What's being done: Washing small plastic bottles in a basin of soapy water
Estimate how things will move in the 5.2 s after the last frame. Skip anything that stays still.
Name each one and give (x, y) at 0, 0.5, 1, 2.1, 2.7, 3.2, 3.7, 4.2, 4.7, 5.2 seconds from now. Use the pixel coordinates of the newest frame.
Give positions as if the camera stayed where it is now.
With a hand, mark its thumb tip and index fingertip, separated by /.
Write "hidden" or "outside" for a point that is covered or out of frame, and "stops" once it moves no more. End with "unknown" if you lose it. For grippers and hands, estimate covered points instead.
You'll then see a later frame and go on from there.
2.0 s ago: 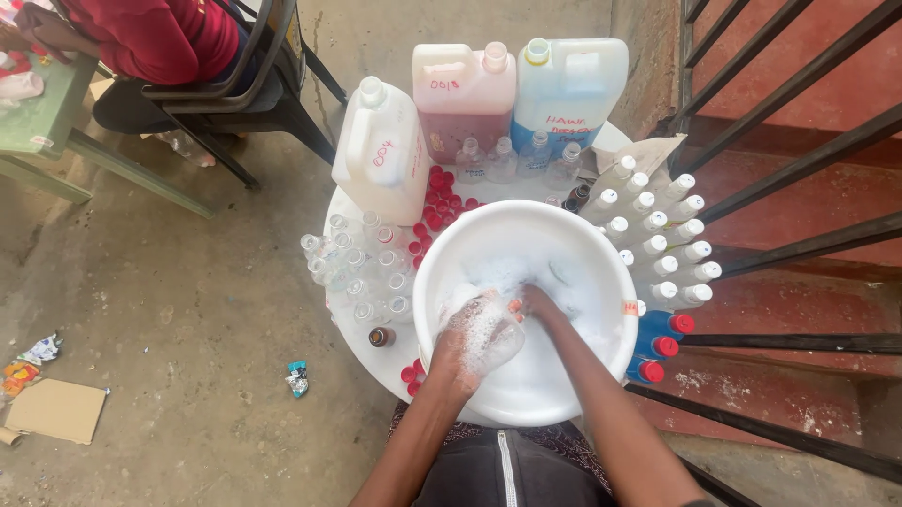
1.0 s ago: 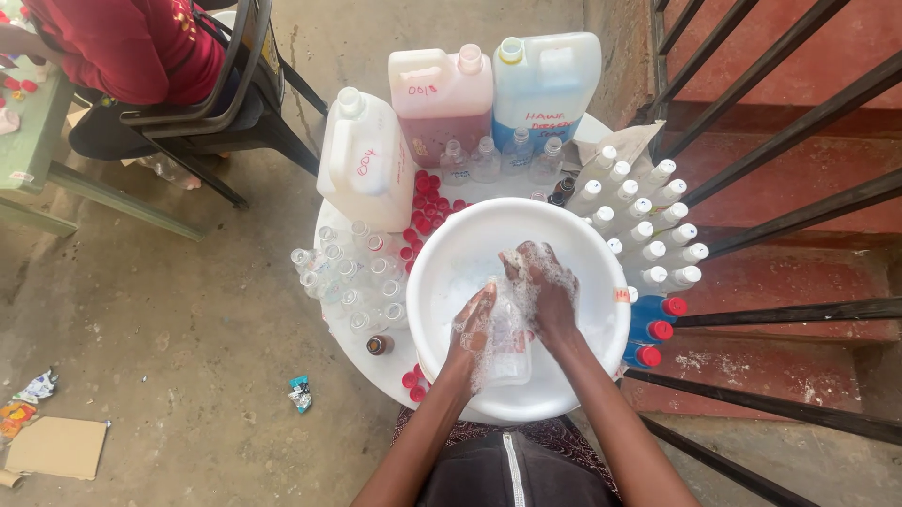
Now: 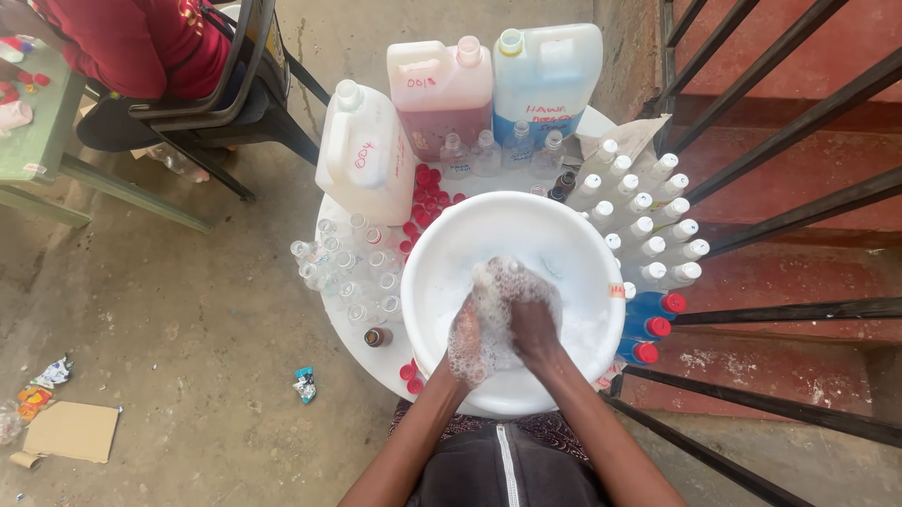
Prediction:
small clear plastic bottle: (496, 313) (482, 325) (470, 319) (488, 324) (489, 300) (494, 296) (494, 298) (500, 297) hidden hidden
soapy grey scouring pad: (523, 293) (502, 296) (506, 282) (584, 312) stops
left hand: (479, 303)/(510, 299) (457, 279)/(480, 284) (461, 282)/(465, 291) (475, 290)/(481, 297) (502, 317)/(483, 287) (497, 323)/(477, 282) (488, 323)/(477, 282) (495, 325)/(480, 285) (505, 311)/(483, 273) (514, 311)/(498, 281)
right hand: (506, 327)/(502, 302) (495, 336)/(495, 325) (498, 288)/(501, 270) (571, 307)/(584, 317) (572, 319)/(594, 293) (586, 312)/(591, 287) (576, 317)/(589, 293) (572, 315)/(588, 290) (580, 323)/(591, 294) (571, 318)/(587, 291)

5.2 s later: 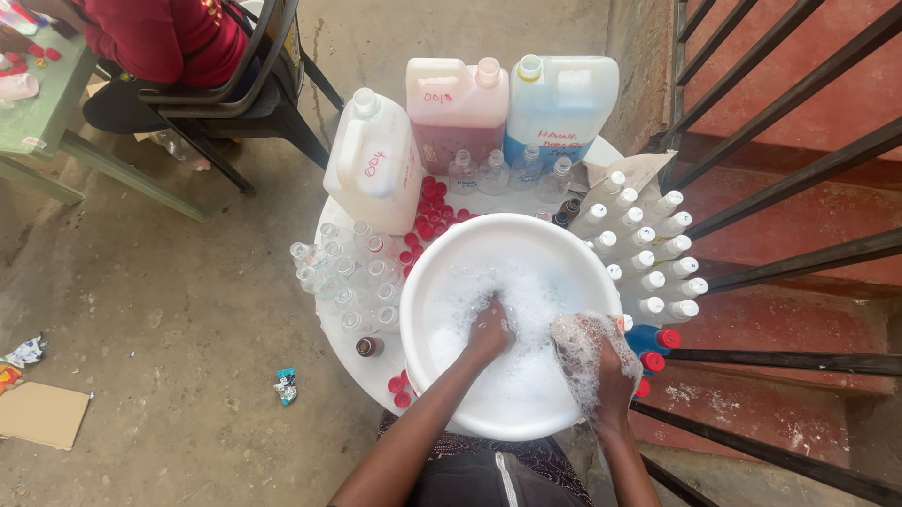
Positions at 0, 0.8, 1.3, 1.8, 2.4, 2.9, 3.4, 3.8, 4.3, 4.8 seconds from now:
small clear plastic bottle: hidden hidden hidden (497, 309) (492, 306) (490, 306) (488, 293) (493, 307) (511, 361) (489, 364)
soapy grey scouring pad: (574, 341) (570, 340) (570, 338) (569, 339) (566, 337) (564, 340) (569, 338) (581, 323) (539, 304) (535, 320)
left hand: (507, 330)/(493, 299) (496, 336)/(502, 321) (496, 341)/(501, 326) (493, 346)/(497, 350) (489, 345)/(493, 349) (488, 340)/(490, 346) (482, 330)/(478, 324) (485, 316)/(483, 288) (494, 349)/(506, 312) (471, 331)/(481, 306)
right hand: (564, 344)/(583, 319) (565, 346)/(582, 319) (564, 347)/(579, 321) (562, 347)/(579, 320) (561, 346)/(575, 318) (560, 352)/(576, 321) (561, 337)/(574, 320) (556, 314)/(568, 312) (559, 275)/(532, 276) (557, 297)/(543, 292)

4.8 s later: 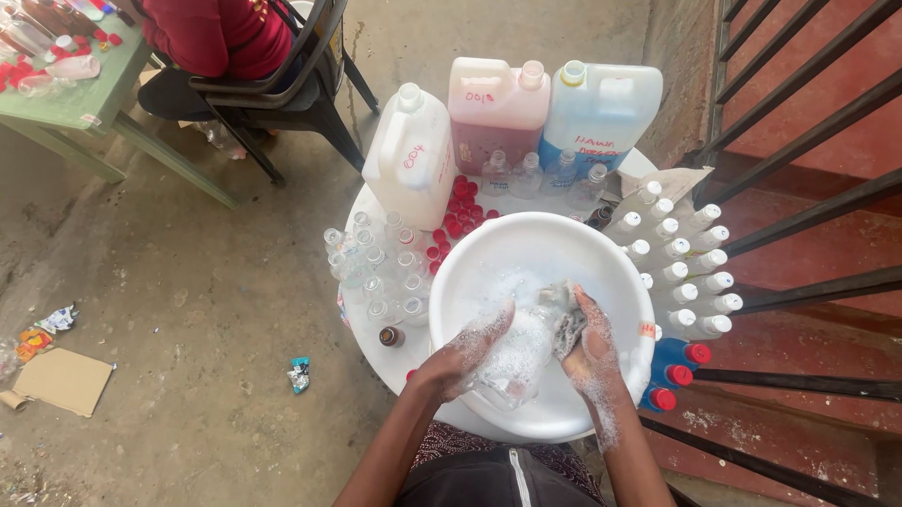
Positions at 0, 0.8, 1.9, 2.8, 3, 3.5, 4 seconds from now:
small clear plastic bottle: (517, 355) (522, 322) (525, 318) (523, 307) (526, 307) (524, 309) (531, 315)
soapy grey scouring pad: (564, 318) (530, 334) (600, 324) (554, 323) (558, 325) (550, 340) (571, 336)
left hand: (502, 320)/(512, 299) (517, 297)/(545, 314) (504, 292)/(526, 289) (518, 293)/(530, 289) (507, 286)/(535, 288) (501, 288)/(530, 284) (509, 287)/(537, 293)
right hand: (588, 297)/(574, 291) (540, 375)/(518, 338) (583, 309)/(594, 310) (535, 311)/(540, 311) (540, 313)/(541, 311) (535, 343)/(536, 328) (551, 325)/(560, 325)

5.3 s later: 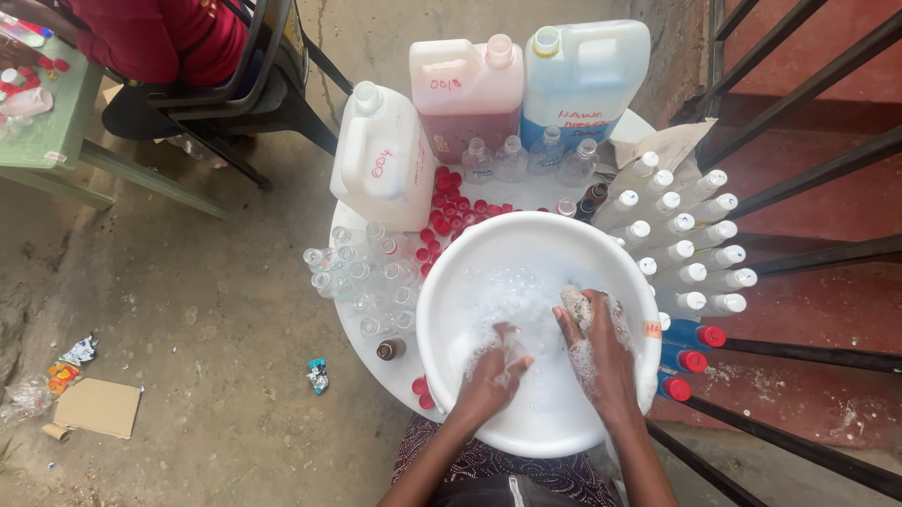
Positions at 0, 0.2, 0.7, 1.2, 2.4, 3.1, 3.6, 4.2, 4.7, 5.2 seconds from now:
small clear plastic bottle: (510, 338) (500, 325) (525, 346) (514, 351) (495, 332) (504, 343) (488, 346) (531, 354) (538, 398) (529, 375)
soapy grey scouring pad: (576, 306) (558, 302) (545, 297) (546, 355) (538, 311) (581, 332) (523, 279) (586, 287) (571, 293) (564, 298)
left hand: (528, 359)/(515, 363) (511, 338)/(499, 346) (504, 323)/(504, 338) (521, 308)/(533, 320) (483, 293)/(495, 310) (476, 320)/(500, 305) (464, 322)/(498, 308) (507, 316)/(558, 328) (562, 393)/(583, 395) (513, 397)/(524, 344)
right hand: (570, 315)/(579, 295) (551, 326)/(567, 299) (536, 321)/(543, 306) (537, 388)/(551, 399) (516, 348)/(522, 318) (527, 327)/(543, 321) (530, 301)/(535, 279) (581, 289)/(580, 293) (549, 307)/(544, 274) (542, 297)/(542, 283)

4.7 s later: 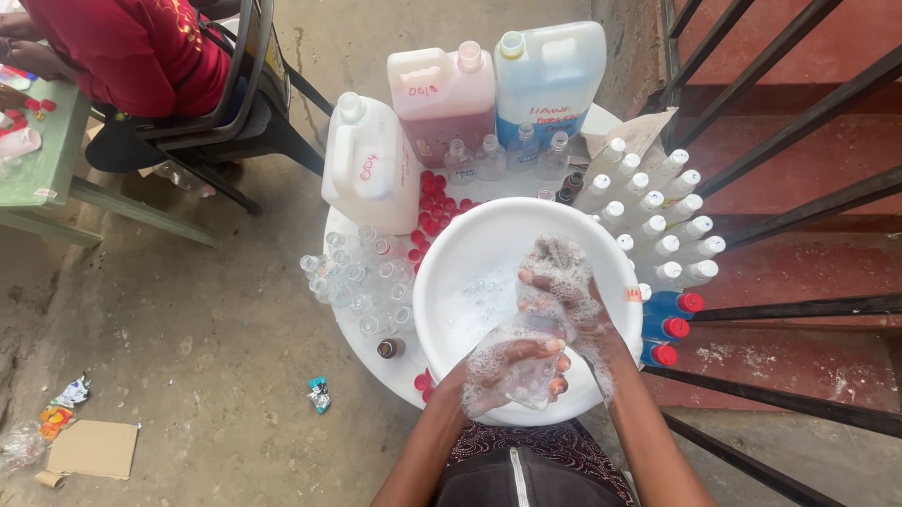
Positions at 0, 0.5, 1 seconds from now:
left hand: (555, 351)/(575, 353) (510, 367)/(517, 317) (525, 367)/(522, 312)
right hand: (536, 273)/(529, 247) (528, 268)/(528, 256) (558, 268)/(534, 273)

